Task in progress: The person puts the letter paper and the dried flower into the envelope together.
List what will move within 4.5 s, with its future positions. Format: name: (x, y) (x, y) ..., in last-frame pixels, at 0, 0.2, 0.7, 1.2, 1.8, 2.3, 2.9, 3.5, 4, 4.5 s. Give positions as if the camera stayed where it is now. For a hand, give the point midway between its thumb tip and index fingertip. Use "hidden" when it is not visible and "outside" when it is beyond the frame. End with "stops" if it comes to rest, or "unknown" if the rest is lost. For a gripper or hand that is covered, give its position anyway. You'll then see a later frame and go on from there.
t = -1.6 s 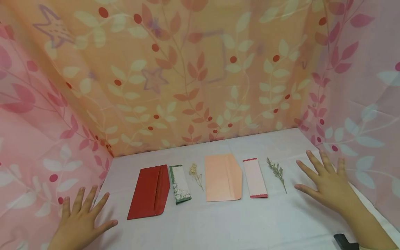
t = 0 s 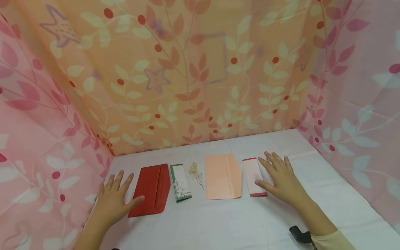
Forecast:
left hand: (136, 186) (140, 184) (146, 183) (146, 185) (149, 182) (149, 183) (151, 186) (150, 189) stops
right hand: (258, 171) (254, 170) (240, 171) (222, 161) (199, 166) (186, 174) (183, 183) (184, 187) (184, 183) (185, 180)

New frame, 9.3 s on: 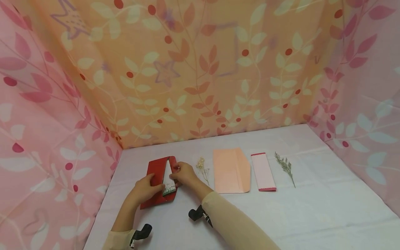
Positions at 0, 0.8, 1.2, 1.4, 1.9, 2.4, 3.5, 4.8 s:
green-bordered folded letter paper: (169, 178) (167, 180) (165, 182) (164, 184) (161, 184) hidden hidden hidden
right hand: (170, 173) (169, 177) (165, 178) (164, 178) (161, 178) (162, 179) (171, 176) (202, 169)

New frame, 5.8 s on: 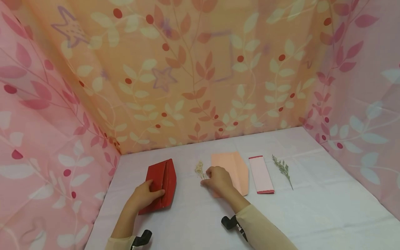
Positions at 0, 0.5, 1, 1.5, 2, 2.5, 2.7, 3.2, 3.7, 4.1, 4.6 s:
pale yellow dried flower: (201, 172) (201, 171) (201, 170) (193, 173) (188, 171) (187, 167) (188, 164) (185, 160) (172, 165) (170, 166) (169, 170)
right hand: (203, 179) (203, 181) (203, 181) (204, 183) (202, 180) (196, 176) (195, 175) (186, 177) (172, 182) (168, 183) (167, 187)

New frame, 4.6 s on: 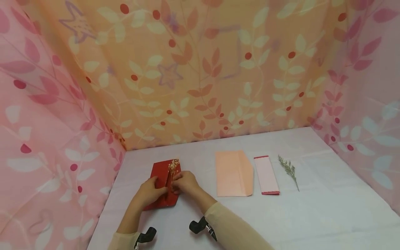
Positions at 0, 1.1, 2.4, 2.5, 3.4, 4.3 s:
right hand: (170, 185) (169, 189) (161, 183) (161, 185) (161, 183) (170, 180)

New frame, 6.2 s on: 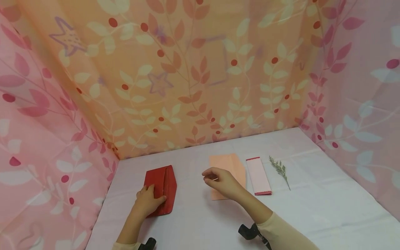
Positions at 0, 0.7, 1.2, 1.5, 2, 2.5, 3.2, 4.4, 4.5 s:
left hand: (157, 193) (168, 187) (197, 183) (211, 179) (219, 177) (225, 177) stops
right hand: (203, 180) (227, 175) (241, 172) (243, 172) (241, 171) (239, 177) (240, 182) stops

